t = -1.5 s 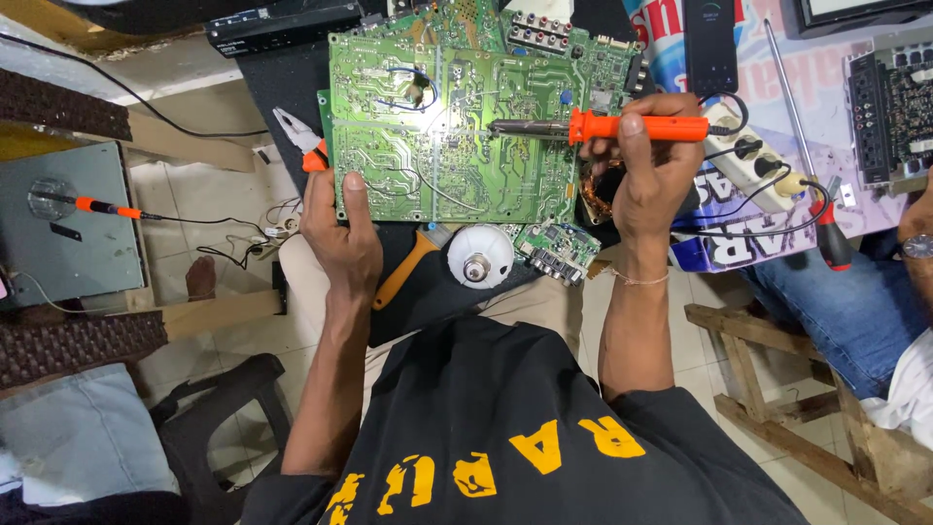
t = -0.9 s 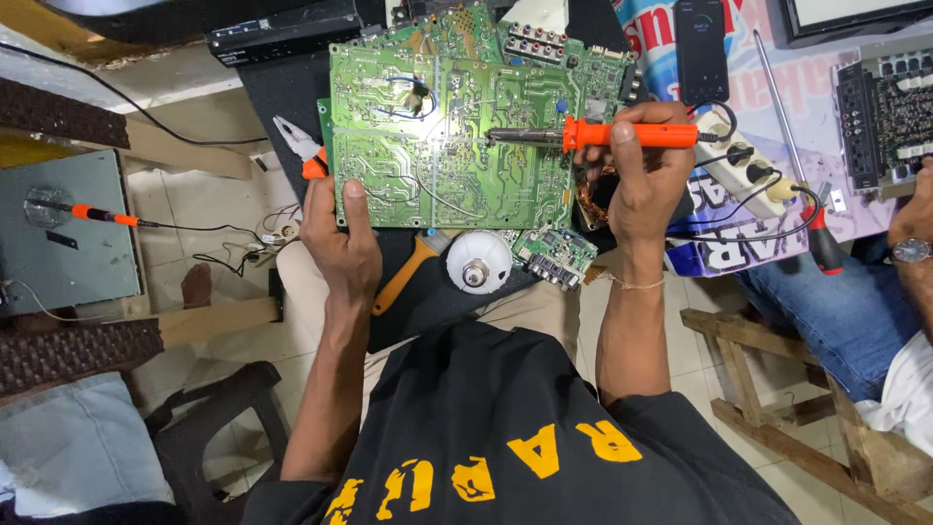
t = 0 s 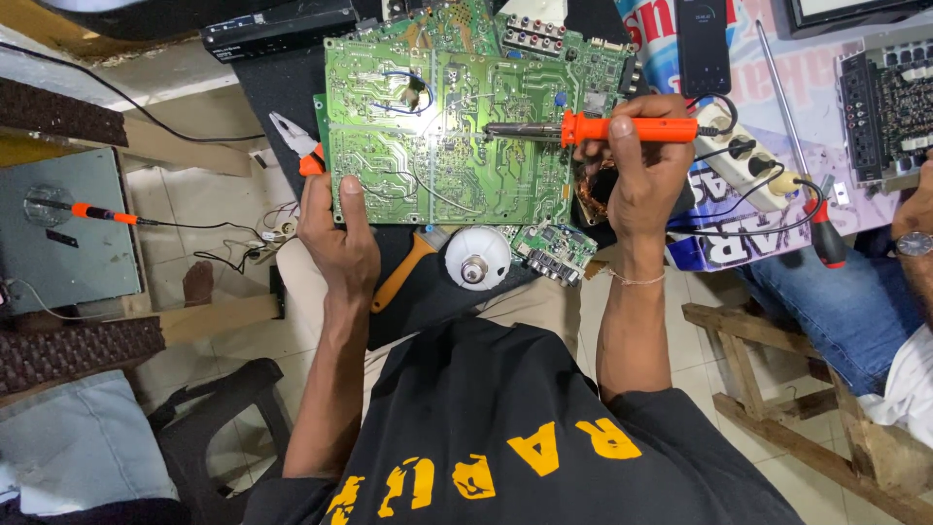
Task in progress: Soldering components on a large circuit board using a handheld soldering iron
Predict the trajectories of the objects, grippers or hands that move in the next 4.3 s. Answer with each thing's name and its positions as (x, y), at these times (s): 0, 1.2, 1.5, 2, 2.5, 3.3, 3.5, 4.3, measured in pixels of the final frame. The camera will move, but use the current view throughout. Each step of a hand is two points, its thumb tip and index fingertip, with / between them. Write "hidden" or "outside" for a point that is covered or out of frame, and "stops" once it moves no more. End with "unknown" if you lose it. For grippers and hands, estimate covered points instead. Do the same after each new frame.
orange-handled soldering iron with thick metal tip: (592, 130) (596, 127) (595, 129) (608, 125) (629, 111) stops
left hand: (345, 183)/(350, 203) (347, 181)/(356, 189) (348, 181)/(351, 174) (346, 182)/(351, 190) (346, 181)/(350, 198) stops
right hand: (619, 117)/(625, 118) (619, 117)/(624, 116) (620, 117)/(624, 115) (637, 111)/(643, 117) (663, 101)/(660, 111) (655, 97)/(654, 107) stops

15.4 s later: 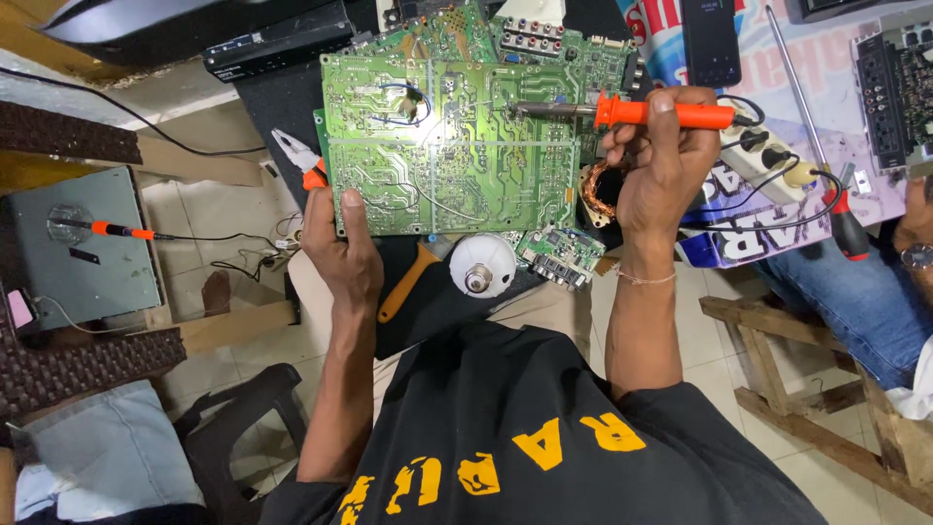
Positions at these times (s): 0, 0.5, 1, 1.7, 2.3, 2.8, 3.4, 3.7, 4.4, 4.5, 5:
orange-handled soldering iron with thick metal tip: (625, 112) (623, 114) (613, 117) (613, 118) (606, 120) (607, 119) stops
right hand: (659, 94)/(658, 109) (657, 99)/(656, 109) (645, 104)/(647, 107) (643, 104)/(646, 109) (638, 107)/(639, 109) (638, 103)/(640, 108) (640, 100)/(642, 107) stops

